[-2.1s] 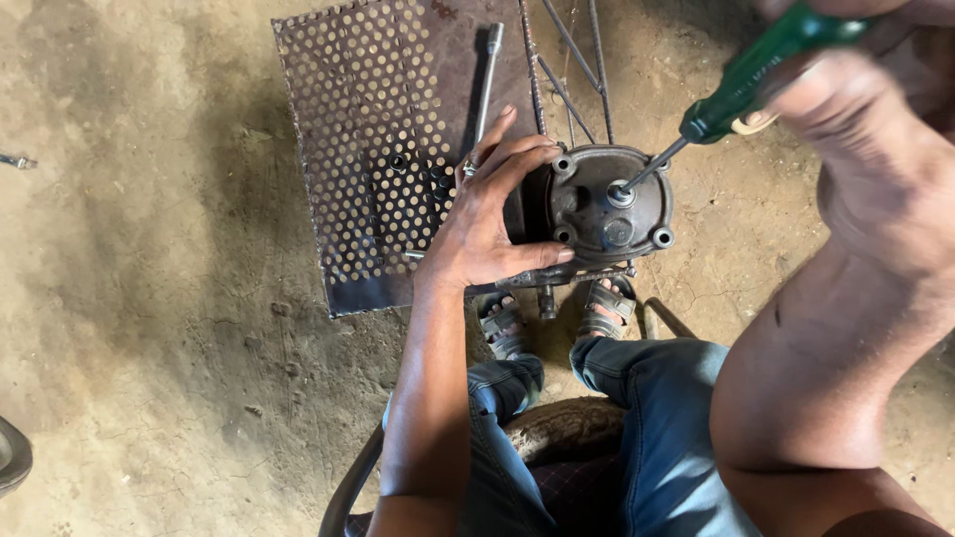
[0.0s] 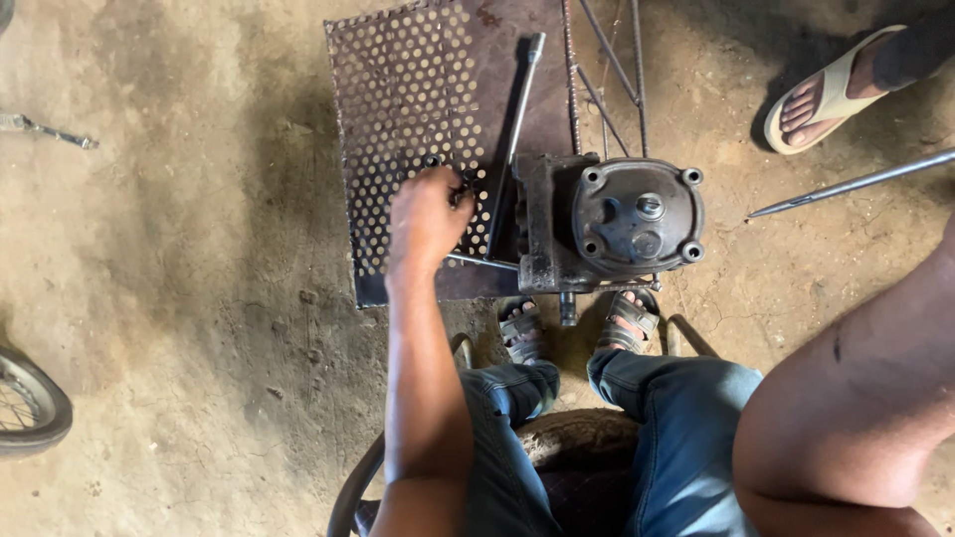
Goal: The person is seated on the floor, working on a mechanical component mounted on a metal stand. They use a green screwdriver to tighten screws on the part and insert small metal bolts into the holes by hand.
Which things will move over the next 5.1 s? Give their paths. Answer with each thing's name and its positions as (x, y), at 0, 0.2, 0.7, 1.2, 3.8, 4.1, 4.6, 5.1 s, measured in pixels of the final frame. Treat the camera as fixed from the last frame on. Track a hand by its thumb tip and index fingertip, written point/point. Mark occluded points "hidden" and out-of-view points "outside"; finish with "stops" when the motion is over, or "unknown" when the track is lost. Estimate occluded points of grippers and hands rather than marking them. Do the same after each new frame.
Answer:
green-handled screwdriver: (910, 166) (942, 156) outside (952, 136) (859, 78) (859, 83) (830, 83) (800, 82)
dark metal bolt: (461, 191) (471, 175) hidden hidden (700, 221) (686, 234) (703, 227) hidden
left hand: (466, 197)/(456, 184) (479, 185)/(470, 171) (674, 245)/(677, 222) (671, 246)/(685, 221) (692, 249)/(696, 237) (699, 263)/(684, 220) (693, 252)/(695, 231) (753, 299)/(752, 294)

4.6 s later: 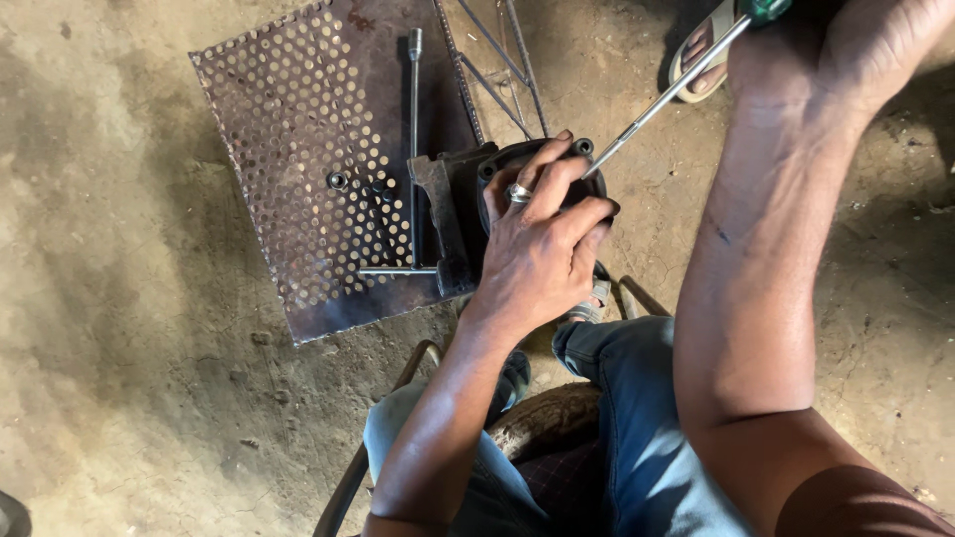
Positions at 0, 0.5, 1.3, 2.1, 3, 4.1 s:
green-handled screwdriver: (701, 45) (667, 55) hidden hidden (616, 120) (279, 234)
left hand: (606, 236)/(603, 216) (663, 276)/(661, 272) (647, 273)/(640, 254) (597, 253)/(595, 187) (620, 258)/(619, 215) (303, 234)/(297, 222)

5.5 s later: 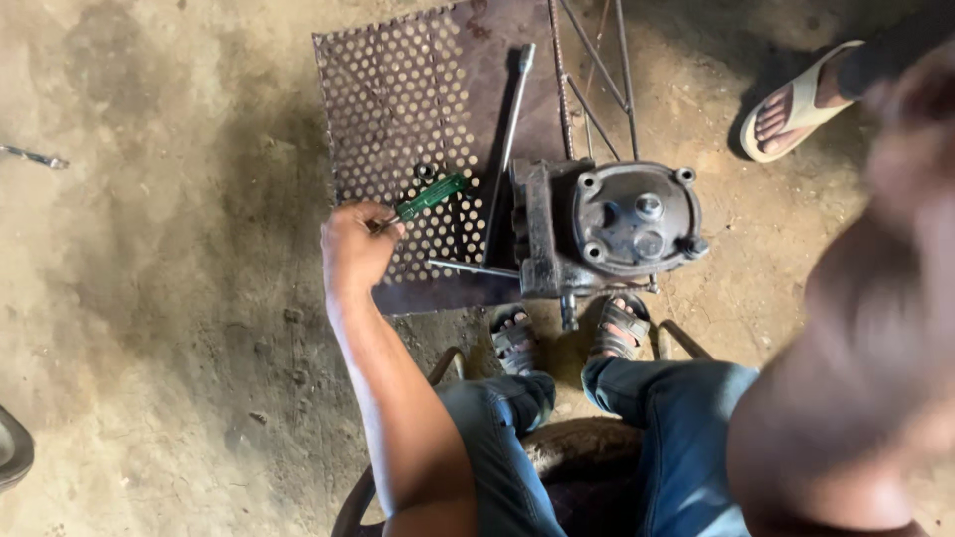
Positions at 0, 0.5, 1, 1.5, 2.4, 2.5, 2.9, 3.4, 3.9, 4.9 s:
dark metal bolt: (467, 185) hidden hidden hidden (447, 179) (481, 167) (674, 160) (636, 144) (600, 160) (596, 162)
round metal cap nut: (425, 172) (425, 172) hidden hidden (474, 169) (518, 165) (698, 160) hidden hidden hidden
left hand: (399, 227)/(391, 213) (378, 227)/(376, 213) (455, 210)/(479, 186) (452, 202)/(472, 179) (482, 175)/(480, 153) (519, 171)/(513, 147) (686, 180)/(678, 149) (619, 284)/(587, 153) (618, 279)/(587, 158) (623, 284)/(584, 168)
right hand: (830, 176)/(846, 173) (693, 148)/(698, 137) (699, 129)/(703, 121) (697, 128)/(703, 123) (694, 137)/(702, 125) (686, 156)/(698, 140) (708, 173)/(715, 135) (636, 160)/(648, 140) (612, 173)/(620, 147) (610, 187)/(610, 154)

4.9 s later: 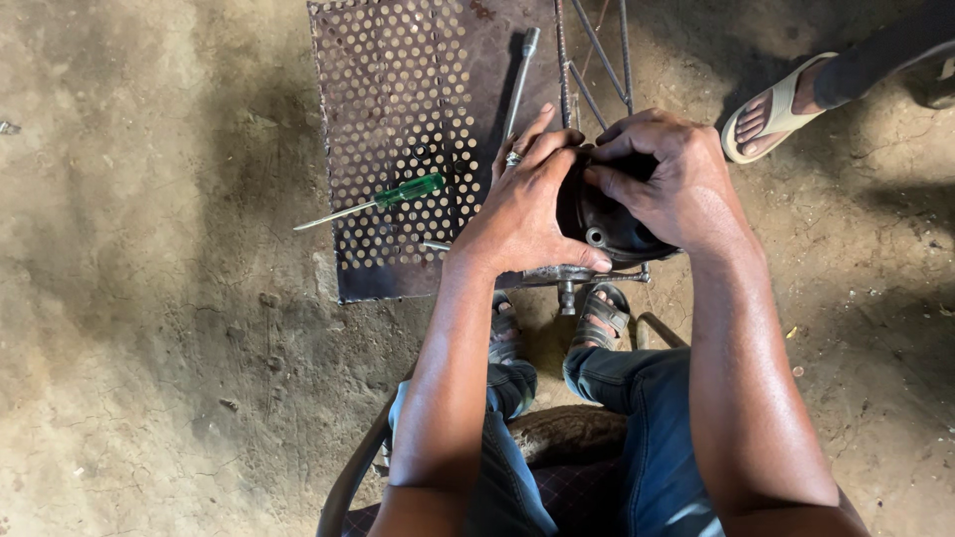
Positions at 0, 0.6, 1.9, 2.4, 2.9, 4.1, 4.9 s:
left hand: (604, 275)/(572, 161) (608, 236)/(579, 146) (600, 170)/(585, 152) stops
right hand: (598, 181)/(600, 148) (623, 159)/(624, 143) (644, 200)/(651, 186) (643, 202)/(650, 187) (647, 207)/(665, 179) (648, 203)/(652, 178) (635, 207)/(658, 183)

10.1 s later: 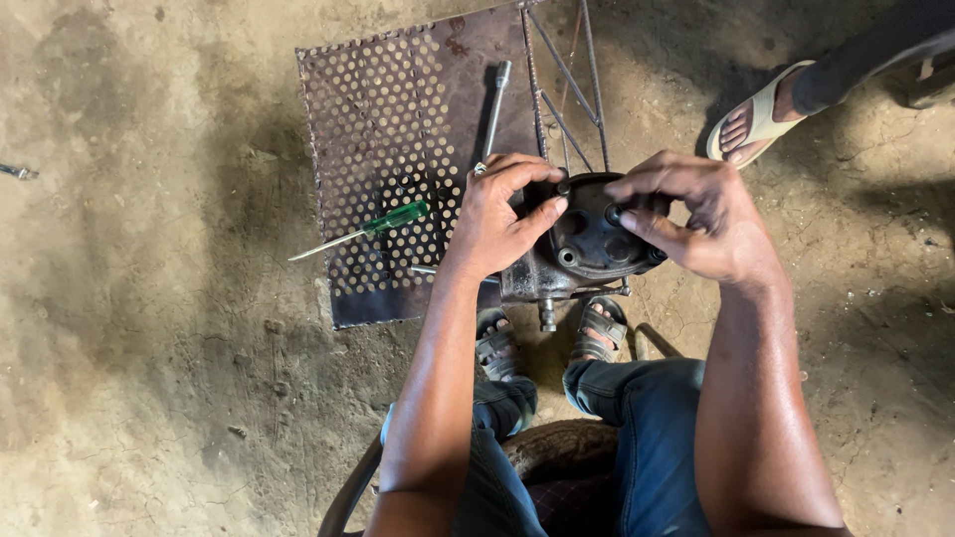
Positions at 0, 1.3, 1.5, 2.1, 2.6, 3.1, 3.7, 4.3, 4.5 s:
right hand: (618, 227)/(618, 198) (624, 209)/(625, 191) (625, 202)/(629, 200) (622, 199)/(626, 199) stops

